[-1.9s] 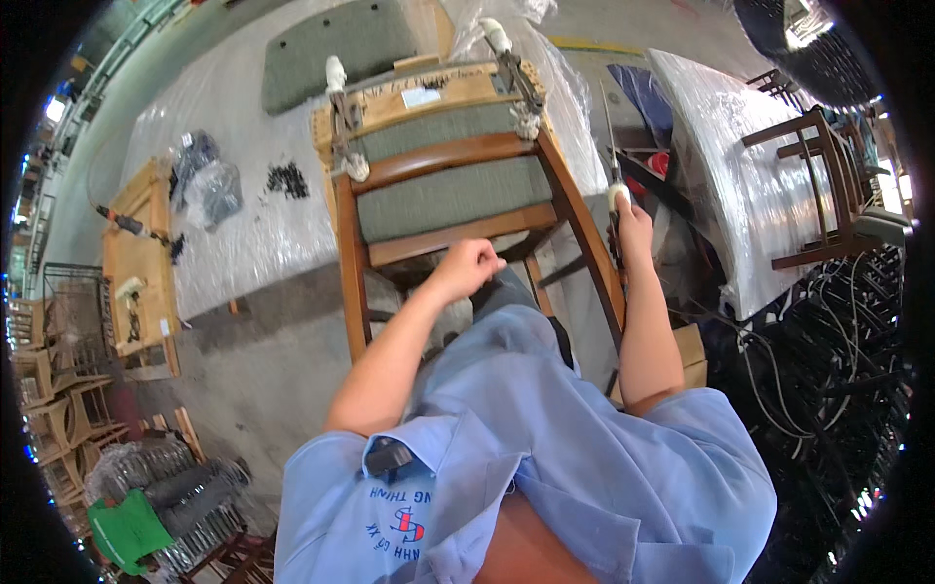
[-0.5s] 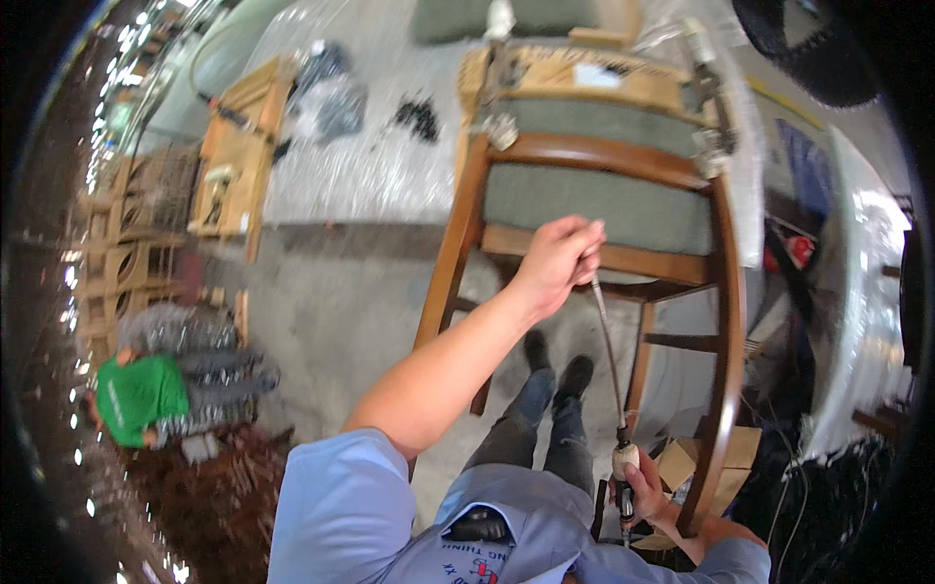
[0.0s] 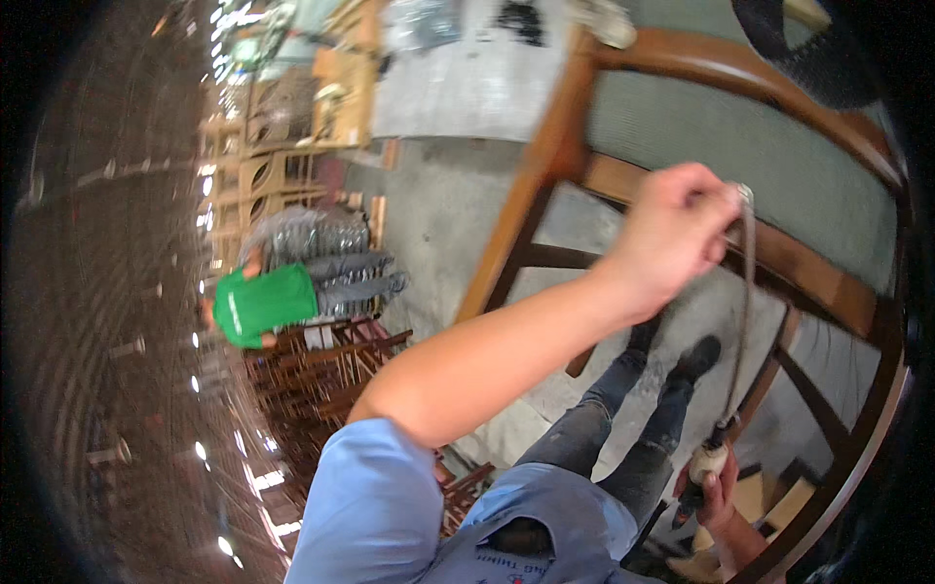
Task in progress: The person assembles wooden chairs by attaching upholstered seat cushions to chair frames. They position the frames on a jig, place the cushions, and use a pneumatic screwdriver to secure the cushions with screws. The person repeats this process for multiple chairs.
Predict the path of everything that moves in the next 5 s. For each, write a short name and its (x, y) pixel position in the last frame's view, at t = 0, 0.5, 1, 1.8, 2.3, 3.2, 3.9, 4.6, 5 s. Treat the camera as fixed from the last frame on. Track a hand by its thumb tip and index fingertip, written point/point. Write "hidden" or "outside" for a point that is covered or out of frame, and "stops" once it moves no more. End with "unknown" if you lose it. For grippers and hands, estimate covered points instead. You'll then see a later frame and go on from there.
pneumatic screwdriver with long bit: (710, 456) (670, 445) (699, 445) (754, 435) (748, 435) (668, 463) (637, 448) (640, 452) (645, 437)
left hand: (729, 194)/(723, 212) (658, 146)/(663, 171) (693, 191)/(707, 210) (725, 255)/(723, 265) (717, 263)/(730, 267) (699, 176)/(706, 157) (691, 149)/(695, 134) (690, 149)/(699, 129) (704, 162)/(703, 145)
right hand: (707, 480)/(705, 443) (674, 464)/(653, 457) (691, 473)/(680, 441) (758, 444)/(733, 429) (746, 454)/(715, 458) (645, 487)/(660, 463) (619, 474)/(620, 448) (632, 484)/(617, 451) (623, 464)/(632, 442)

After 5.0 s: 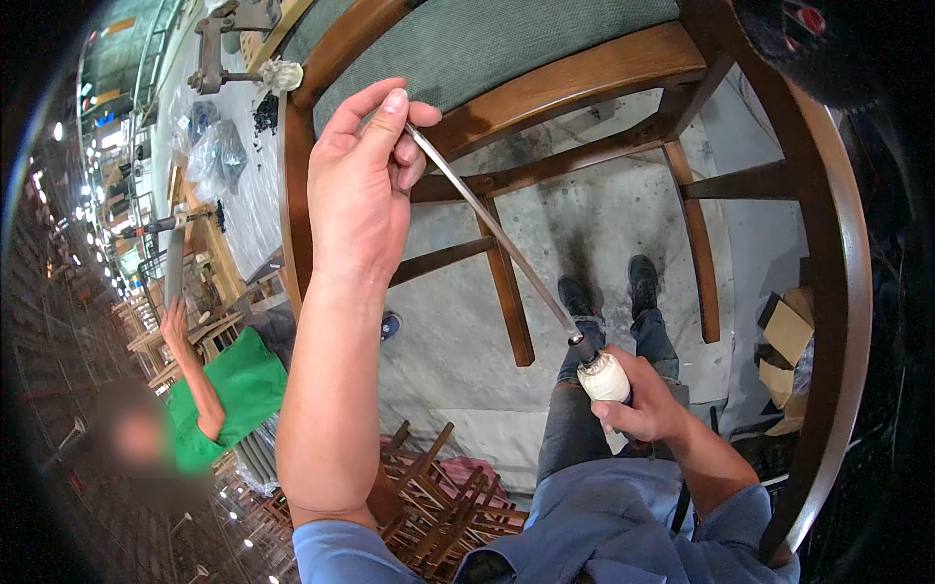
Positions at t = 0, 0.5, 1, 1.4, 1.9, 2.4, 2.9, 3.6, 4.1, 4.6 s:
pneumatic screwdriver with long bit: (600, 374) (583, 314) (562, 307) (563, 306) (560, 295) (560, 279) (602, 362) (622, 361) (648, 363) (487, 296)
left hand: (391, 95)/(399, 84) (492, 135)/(492, 128) (492, 140)/(491, 136) (492, 140)/(492, 132) (448, 146)/(460, 126) (419, 121)/(412, 96) (391, 102)/(384, 83) (418, 110)/(412, 90) (452, 136)/(449, 112) (598, 262)/(602, 230)
right hand: (596, 414)/(593, 387) (574, 358)/(560, 317) (553, 346)/(540, 316) (554, 344)/(543, 317) (540, 336)/(535, 311) (549, 325)/(545, 302) (596, 401)/(596, 373) (620, 400)/(617, 369) (644, 400)/(636, 369) (490, 374)/(486, 357)

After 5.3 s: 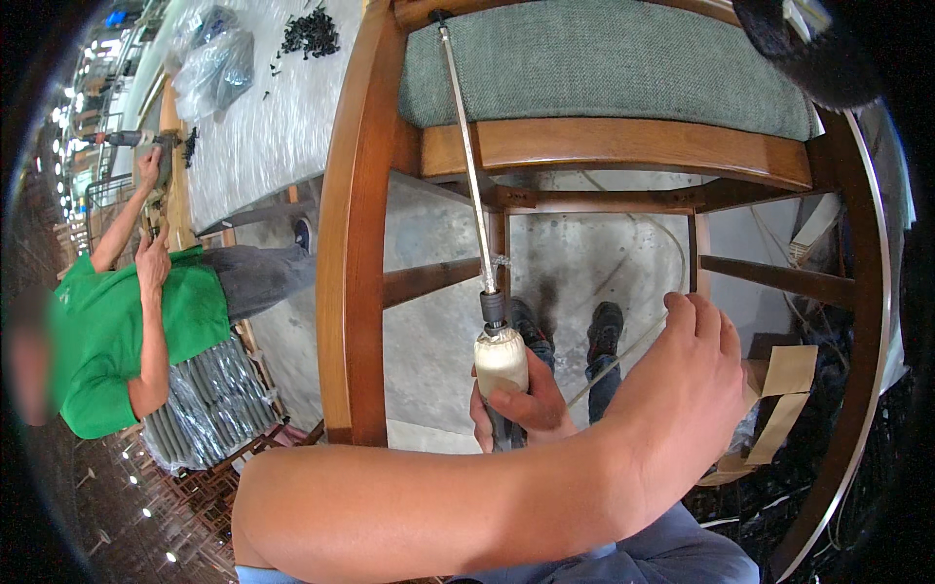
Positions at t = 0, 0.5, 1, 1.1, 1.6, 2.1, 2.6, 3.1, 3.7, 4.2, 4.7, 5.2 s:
pneumatic screwdriver with long bit: (500, 358) (498, 355) (471, 350) (472, 346) (468, 307) (674, 486) (857, 294) outside outside stops
left hand: (702, 398)/(703, 359) (696, 402)/(700, 364) (687, 414)/(705, 371) (684, 413)/(702, 371) (674, 342)/(720, 299) (611, 199)/(641, 153) (618, 209)/(633, 158) (653, 228)/(667, 175) unknown
right hand: (485, 395)/(477, 365) (481, 396)/(475, 364) (448, 386)/(451, 371) (445, 380)/(451, 365) (454, 365)/(457, 365) (666, 507)/(675, 481) (840, 306)/(847, 293) (756, 11)/(769, 24) unknown

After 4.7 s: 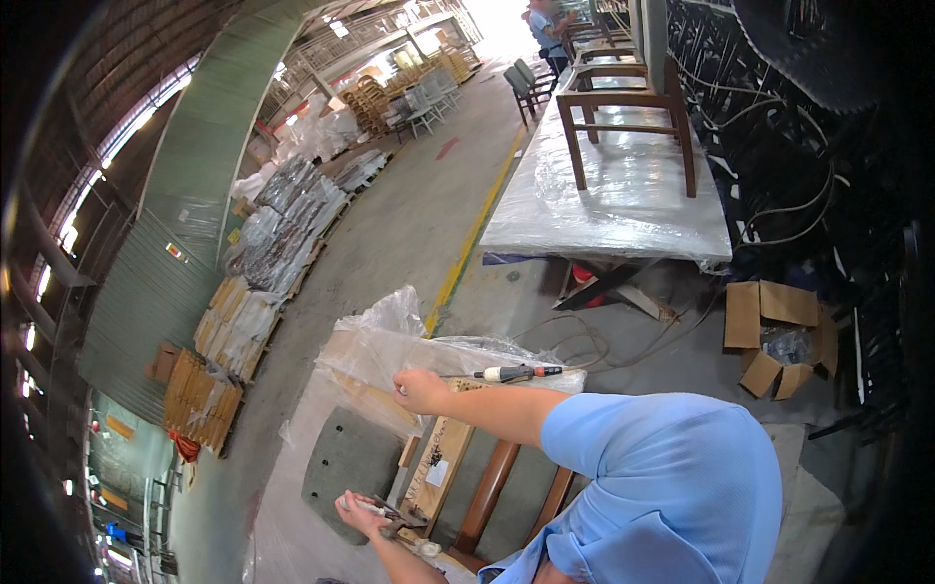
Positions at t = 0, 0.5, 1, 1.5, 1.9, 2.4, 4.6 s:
wooden chair with gray-green upholstered backrest: (520, 504) (520, 504) (522, 496) (516, 500) (576, 527) (686, 542) (771, 29)
left hand: (343, 494)/(347, 499) (360, 547)/(368, 540) (493, 563)/(487, 563) (482, 552)/(488, 554) outside outside (805, 524)/(754, 504)
right hand: (395, 395)/(401, 392) (418, 385)/(417, 376) (540, 432)/(553, 427) (546, 423)/(547, 425) (594, 444)/(599, 445) (708, 467)/(711, 467) unknown

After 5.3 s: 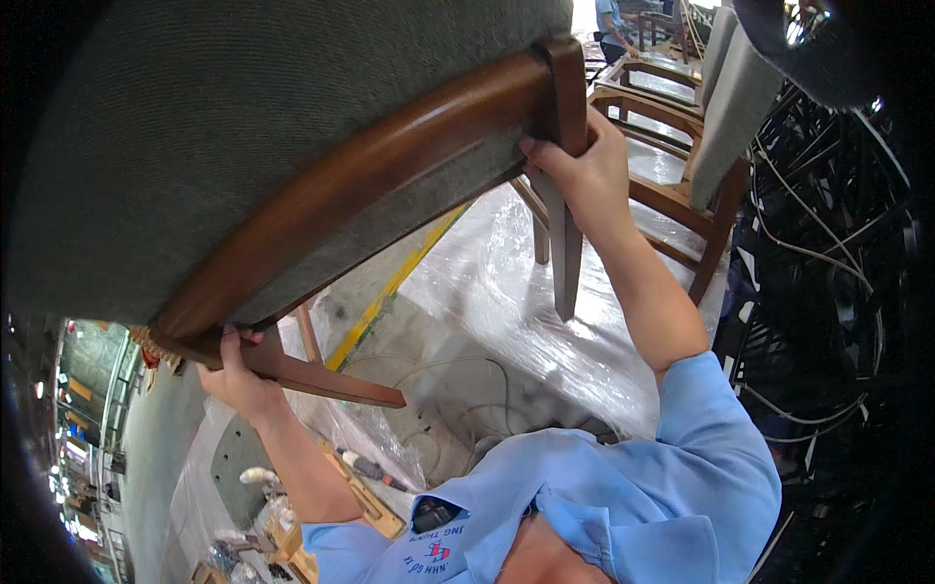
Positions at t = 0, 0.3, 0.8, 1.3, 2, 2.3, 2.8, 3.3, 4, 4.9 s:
wooden chair with gray-green upholstered backrest: (394, 226) (413, 189) (427, 172) (446, 188) (428, 179) (414, 152) (356, 183) (348, 229) (386, 257) (396, 243)
left hand: (229, 327)/(218, 321) (291, 231)/(285, 227) (345, 175)/(343, 172) (363, 185)/(360, 179) (346, 182)/(344, 177) (352, 178)/(352, 175) (330, 224)/(332, 228) (332, 265)/(327, 270) (369, 279)/(364, 286) (388, 282)/(389, 283)
right hand: (529, 145)/(538, 124) (509, 157)/(522, 138) (485, 159)/(496, 154) (502, 181)/(517, 171) (477, 170)/(495, 162) (435, 127)/(450, 117) (353, 136)/(361, 128) (372, 194)/(373, 188) (417, 228)/(420, 224) (362, 198)/(348, 195)

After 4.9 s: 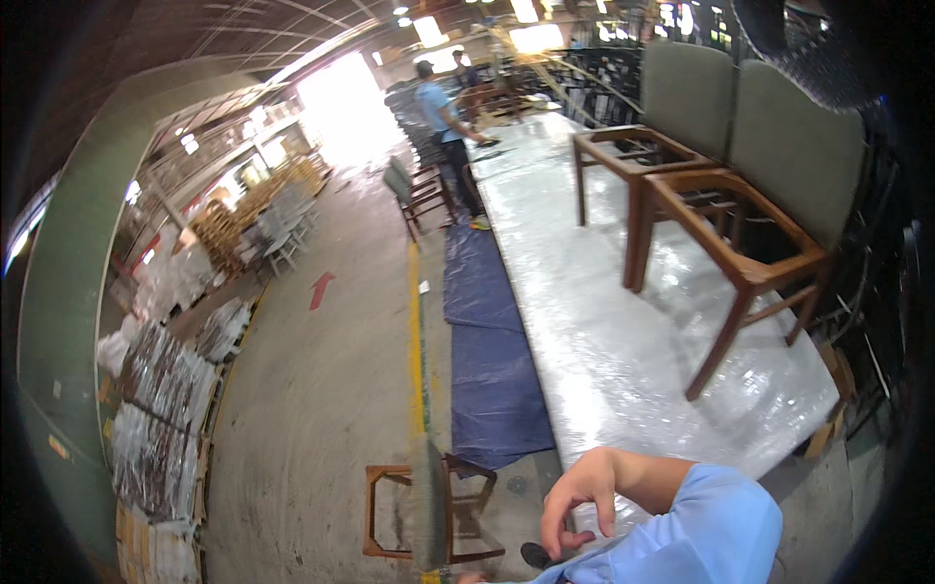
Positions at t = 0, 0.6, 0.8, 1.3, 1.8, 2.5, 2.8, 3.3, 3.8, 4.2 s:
left hand: (482, 553)/(482, 553) (645, 476)/(645, 481) (693, 482)/(690, 482) (741, 476)/(737, 477) (807, 439)/(802, 440) (848, 438)/(842, 442) unknown
right hand: (617, 537)/(559, 557) (831, 491)/(809, 495) (835, 510)/(812, 513) unknown

